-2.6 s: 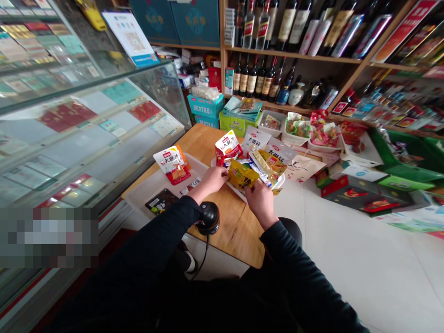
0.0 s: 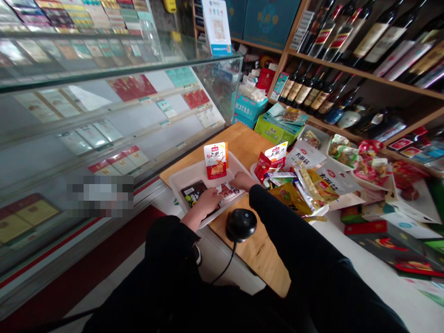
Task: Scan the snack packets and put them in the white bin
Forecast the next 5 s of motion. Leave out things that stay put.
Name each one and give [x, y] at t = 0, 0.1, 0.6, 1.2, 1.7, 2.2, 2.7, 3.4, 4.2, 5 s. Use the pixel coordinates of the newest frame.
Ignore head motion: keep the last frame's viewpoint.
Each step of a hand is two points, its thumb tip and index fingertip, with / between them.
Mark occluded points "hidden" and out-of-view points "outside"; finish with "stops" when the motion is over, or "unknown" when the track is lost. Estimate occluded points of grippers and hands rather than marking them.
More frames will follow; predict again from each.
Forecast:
small white and dark red snack packet: [228, 191] [228, 191] [217, 196] [230, 195] [238, 199] [238, 202] [241, 204] [242, 205] [264, 207] [298, 209]
left hand: [226, 196]/[223, 196] [226, 193]/[223, 195] [214, 185]/[218, 185] [219, 186]/[227, 183] [226, 194]/[227, 191] [226, 198]/[228, 199] [229, 199]/[231, 200] [233, 201]/[235, 200] [251, 199]/[250, 199] [286, 194]/[287, 194]

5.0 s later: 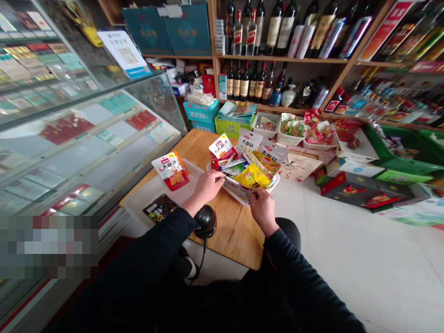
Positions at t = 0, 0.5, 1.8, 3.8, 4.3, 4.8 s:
black plum candy packet: [160, 209] [160, 209] [160, 209] hidden [172, 198] [186, 169]
left hand: [224, 179]/[227, 179] [229, 183]/[233, 181] [153, 245]/[155, 239] unknown
right hand: [252, 194]/[249, 194] [252, 201]/[249, 198] [264, 235]/[262, 234] [254, 243]/[253, 243] [254, 242]/[253, 242] [249, 236]/[247, 234]

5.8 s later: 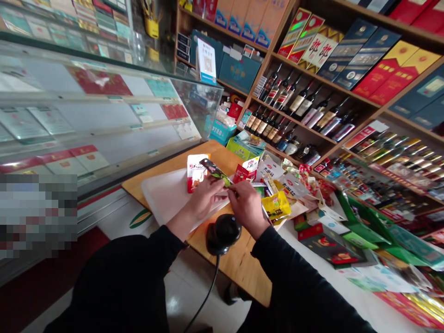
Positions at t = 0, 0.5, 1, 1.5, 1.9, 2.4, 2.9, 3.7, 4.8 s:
black plum candy packet: [217, 173] [221, 174] [217, 167] [230, 175] [233, 184] [233, 191] [234, 187] [250, 184] [263, 187]
right hand: [231, 191]/[229, 193] [240, 183]/[240, 179] [226, 192]/[224, 191] [237, 188]/[241, 195] [237, 198]/[240, 204] [236, 204]/[238, 210] [237, 202]/[239, 208] [256, 200]/[259, 207] [279, 189]/[280, 188]

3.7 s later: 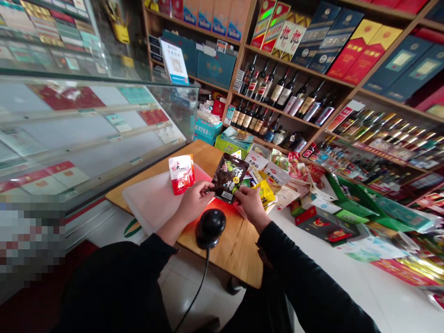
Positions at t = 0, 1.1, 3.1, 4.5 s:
black plum candy packet: [230, 178] [247, 179] [239, 176] [239, 176]
red and white spicy snack packet: [182, 174] [182, 174] [185, 171] [188, 184]
left hand: [214, 193]/[215, 187] [241, 179]/[239, 175] [186, 177]/[186, 174] [182, 179]/[186, 176]
right hand: [234, 191]/[237, 198] [256, 178]/[257, 178] [194, 176]/[194, 176] [193, 178]/[194, 174]

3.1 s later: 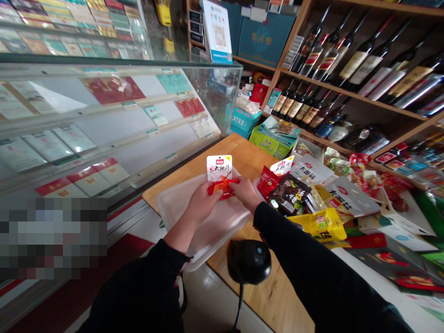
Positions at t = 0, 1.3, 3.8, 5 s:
red and white spicy snack packet: [220, 176] [223, 198] [259, 193] [335, 217]
left hand: [223, 191]/[223, 185] [220, 200]/[225, 194] [236, 222]/[236, 212] [332, 230]/[326, 231]
right hand: [230, 186]/[230, 186] [233, 197]/[234, 190] [268, 202]/[269, 210] [378, 247]/[363, 251]

